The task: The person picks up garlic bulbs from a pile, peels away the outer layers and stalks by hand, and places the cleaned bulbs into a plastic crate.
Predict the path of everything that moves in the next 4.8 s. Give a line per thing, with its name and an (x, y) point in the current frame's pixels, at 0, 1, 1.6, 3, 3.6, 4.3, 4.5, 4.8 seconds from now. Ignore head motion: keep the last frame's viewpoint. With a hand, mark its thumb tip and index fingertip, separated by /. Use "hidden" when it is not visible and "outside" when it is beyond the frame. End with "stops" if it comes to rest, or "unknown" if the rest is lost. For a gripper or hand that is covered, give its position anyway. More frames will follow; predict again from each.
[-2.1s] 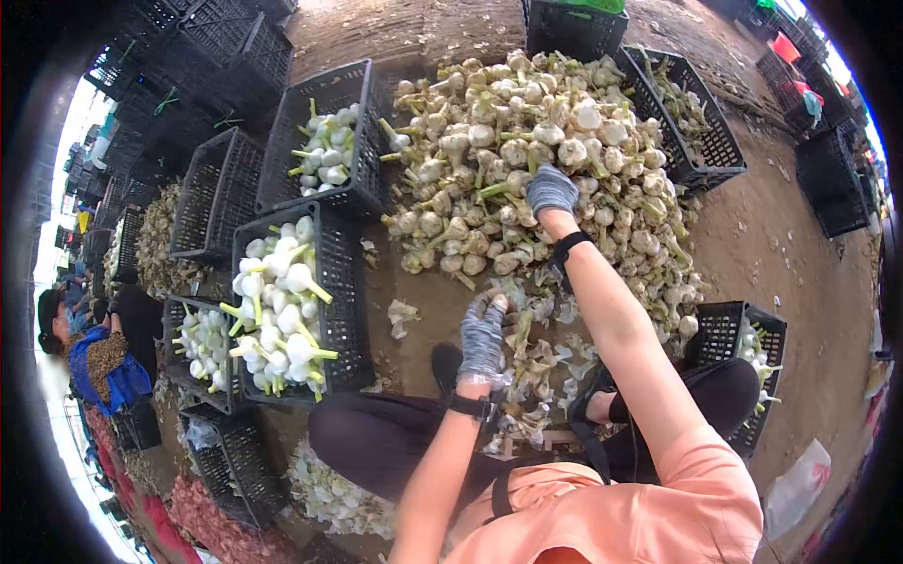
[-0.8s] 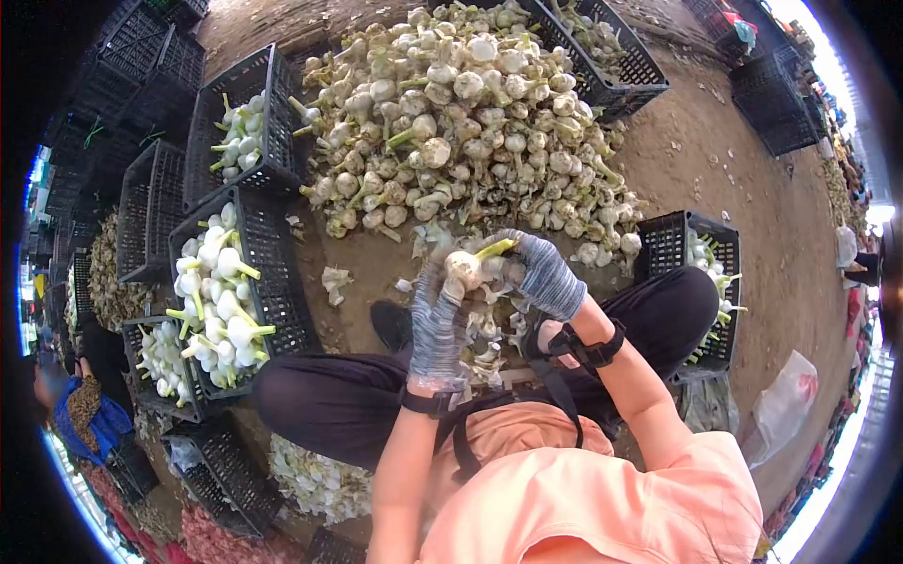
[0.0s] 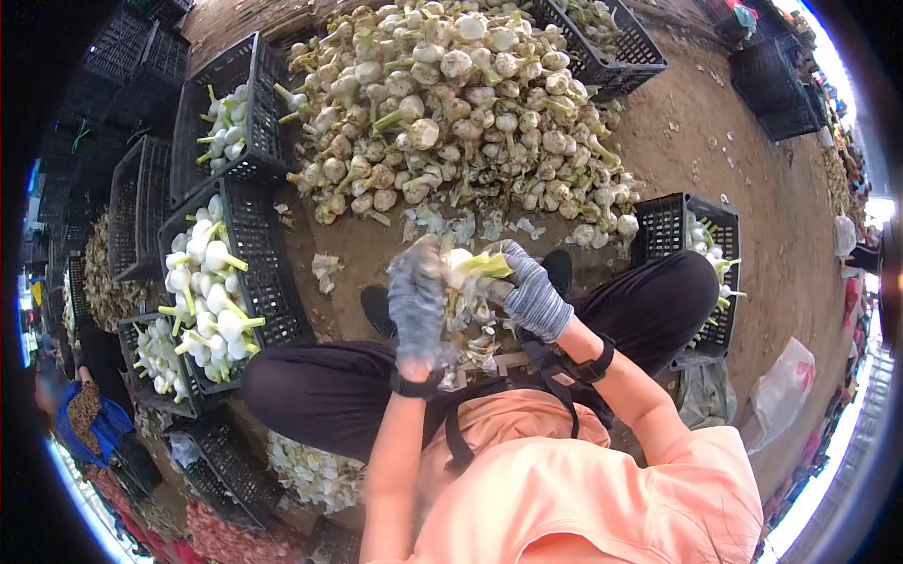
small garlic bulb with stalk: (459, 268) (439, 267) (465, 269) (478, 269) (480, 266) (474, 262) stops
left hand: (442, 256)/(446, 253) (415, 270)/(421, 255) (449, 274)/(448, 264) (471, 278)/(468, 264) (468, 274)/(466, 258) (458, 270)/(458, 255) stops
right hand: (487, 285)/(485, 268) (532, 289)/(521, 259) (480, 265)/(480, 260) (496, 266)/(492, 267) (499, 266)/(493, 263) (502, 267)/(495, 262) (495, 267)/(496, 260) (519, 262)/(523, 256)

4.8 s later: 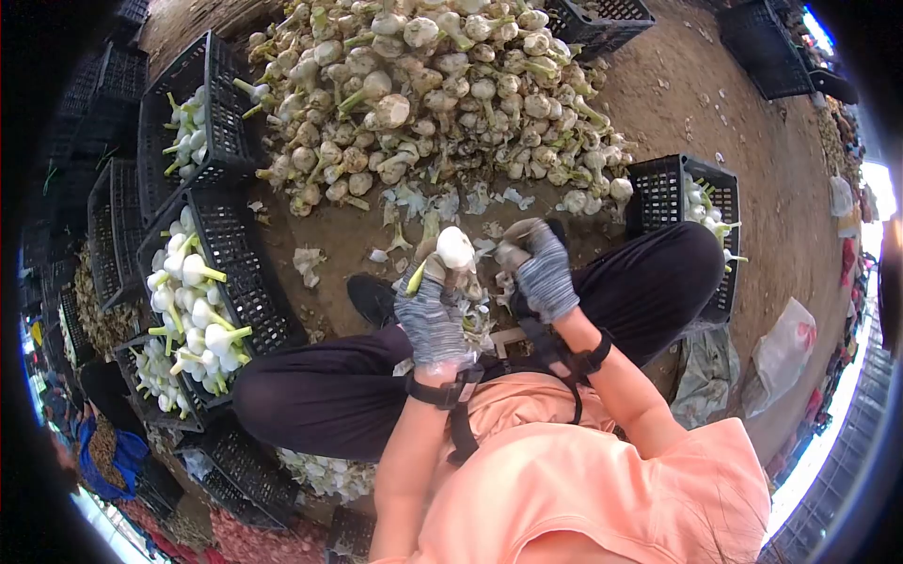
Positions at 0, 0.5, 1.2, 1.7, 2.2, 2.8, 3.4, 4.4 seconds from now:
small garlic bulb with stalk: (453, 250) (451, 250) (462, 274) stops
left hand: (437, 260)/(437, 244) (430, 261)/(433, 251) (445, 261)/(442, 260) (443, 260)/(443, 260) (439, 260)/(443, 266) (441, 262)/(437, 272) (442, 257)/(436, 269) (441, 257)/(451, 259)
right hand: (506, 246)/(510, 238) (480, 255)/(484, 235) (480, 260)/(479, 258) (483, 268)/(480, 261) (484, 269)/(481, 262) (479, 279)/(478, 269) (480, 282)/(482, 267) (480, 270)/(478, 261)

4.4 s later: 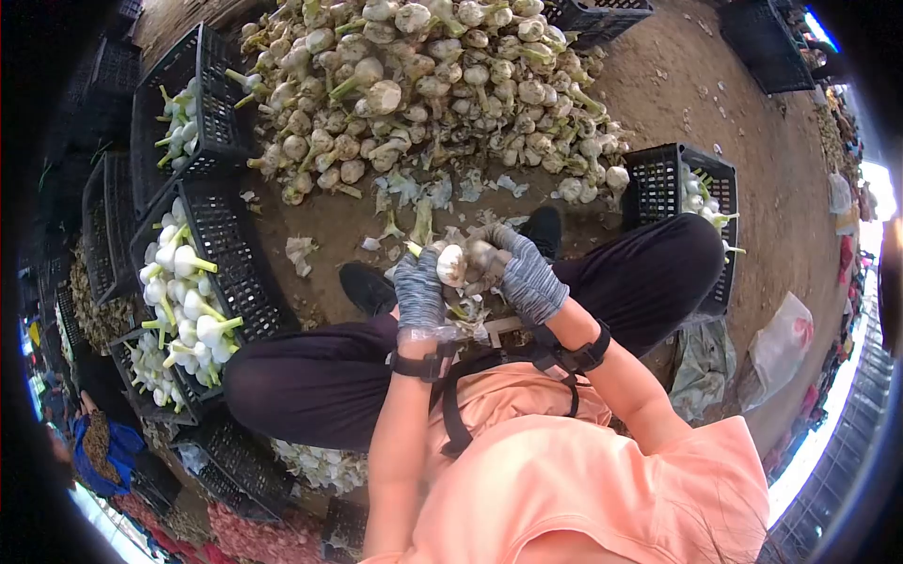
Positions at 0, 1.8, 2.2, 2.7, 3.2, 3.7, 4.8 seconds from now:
small garlic bulb with stalk: (451, 264) (693, 184) hidden hidden hidden hidden hidden
large garlic bulb with stalk: (384, 96) (384, 96) (394, 108) (470, 221) (455, 232) (481, 233) (412, 214)
left hand: (431, 243)/(442, 245) (424, 140)/(387, 134) (391, 112)/(375, 107) (472, 232)/(457, 193) (454, 258)/(445, 209) (483, 251)/(460, 214) (382, 228)/(389, 220)
right hand: (471, 256)/(469, 247) (706, 187)/(694, 170) (597, 164)/(583, 157) (483, 204)/(483, 202) (489, 236)/(485, 227) (505, 251)/(495, 225) (577, 199)/(538, 196)

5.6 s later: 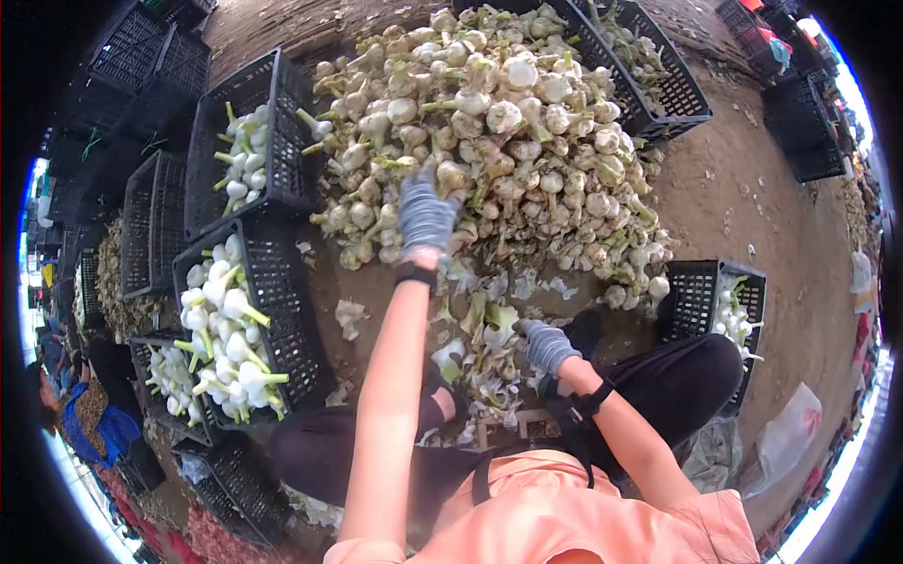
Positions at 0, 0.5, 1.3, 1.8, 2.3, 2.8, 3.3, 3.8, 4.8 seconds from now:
garlic bulb with thick green stalk: (451, 176) (498, 250) (533, 375) (513, 358) (542, 376) (532, 385) (528, 382) (519, 352) hidden
left hand: (456, 195)/(431, 166) (483, 235)/(498, 242) (563, 429)/(532, 355) (475, 355)/(507, 377) (523, 384)/(523, 358) (519, 390)/(524, 365) (525, 391)/(520, 376) (483, 357)/(499, 342) (436, 246)/(423, 222)
right hand: (515, 343)/(519, 327) (514, 321)/(534, 278) (566, 370)/(555, 358) (553, 392)/(552, 374) (563, 391)/(555, 374) (574, 377)/(564, 364) (580, 341)/(565, 334) (590, 358)/(560, 366) (514, 346)/(517, 324)

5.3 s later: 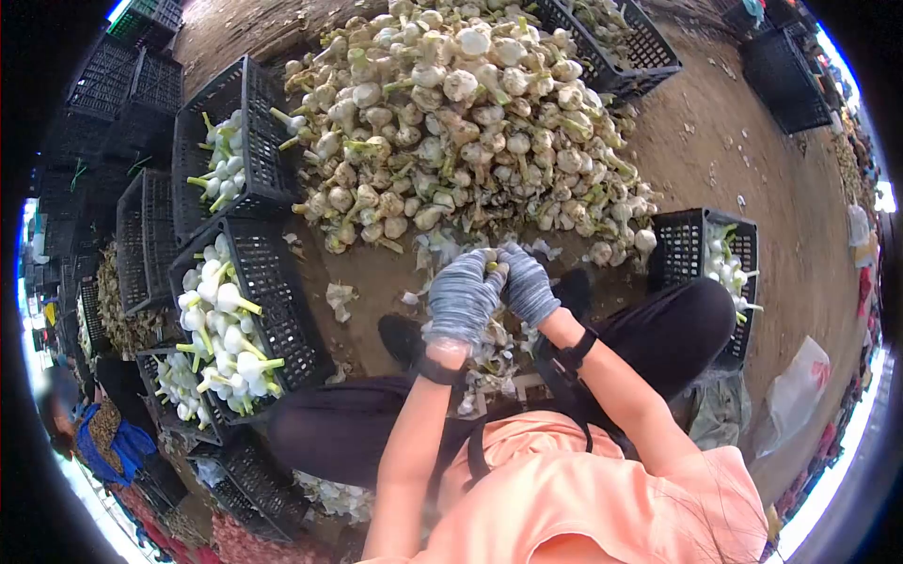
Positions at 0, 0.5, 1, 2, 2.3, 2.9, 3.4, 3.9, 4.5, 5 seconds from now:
garlic bulb with slender green stalk: (491, 264) (493, 304) (490, 318) (473, 326) (455, 322) (480, 330) (480, 328) (473, 323) (490, 272) (496, 261)
left hand: (498, 266)/(484, 249) (519, 346)/(485, 295) (512, 362)/(489, 311) (448, 343)/(476, 324) (466, 359)/(448, 312) (504, 371)/(471, 318) (496, 370)/(472, 323) (446, 313)/(484, 323) (392, 327)/(395, 318) (392, 297)/(395, 290)
right hand: (489, 275)/(492, 251) (521, 301)/(515, 298) (520, 321)/(515, 311) (551, 286)/(532, 287) (518, 321)/(509, 296) (500, 333)/(495, 322) (504, 333)/(502, 320) (507, 348)/(500, 324) (546, 305)/(547, 285) (491, 277)/(486, 263)

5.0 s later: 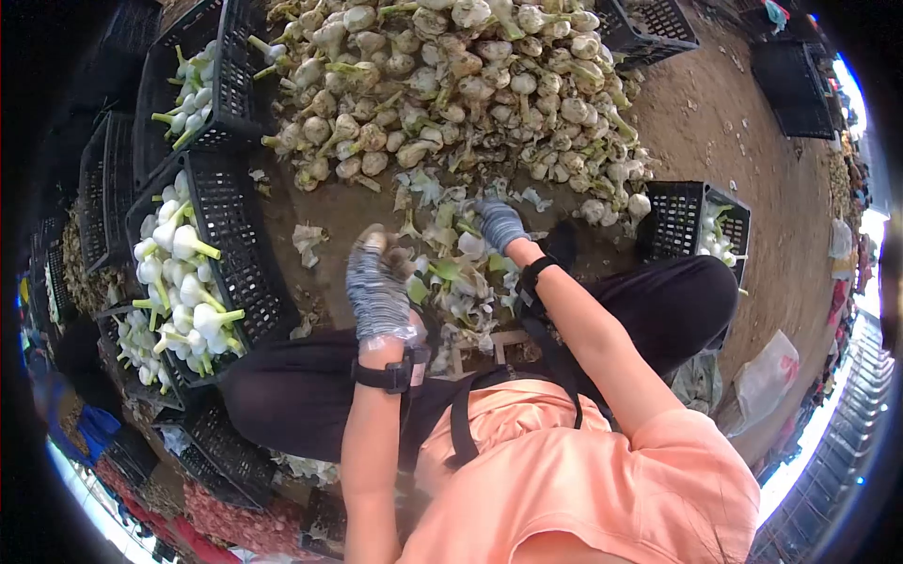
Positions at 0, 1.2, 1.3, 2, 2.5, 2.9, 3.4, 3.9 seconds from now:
garlic bulb with slender green stalk: (487, 206) (502, 296) (504, 296) (514, 303) (523, 301) (525, 320) (524, 312) (520, 306)
left hand: (372, 236)/(376, 229) (487, 297)/(482, 253) (493, 300)/(481, 257) (512, 326)/(488, 269) (491, 299)/(491, 263) (494, 309)/(490, 283) (506, 315)/(500, 288) (503, 311)/(497, 288)
right hand: (477, 224)/(472, 208) (528, 272)/(520, 257) (518, 275)/(512, 260) (529, 263)/(533, 252) (556, 270)/(552, 264) (619, 278)/(591, 254) (525, 280)/(520, 271) (527, 299)/(526, 278)

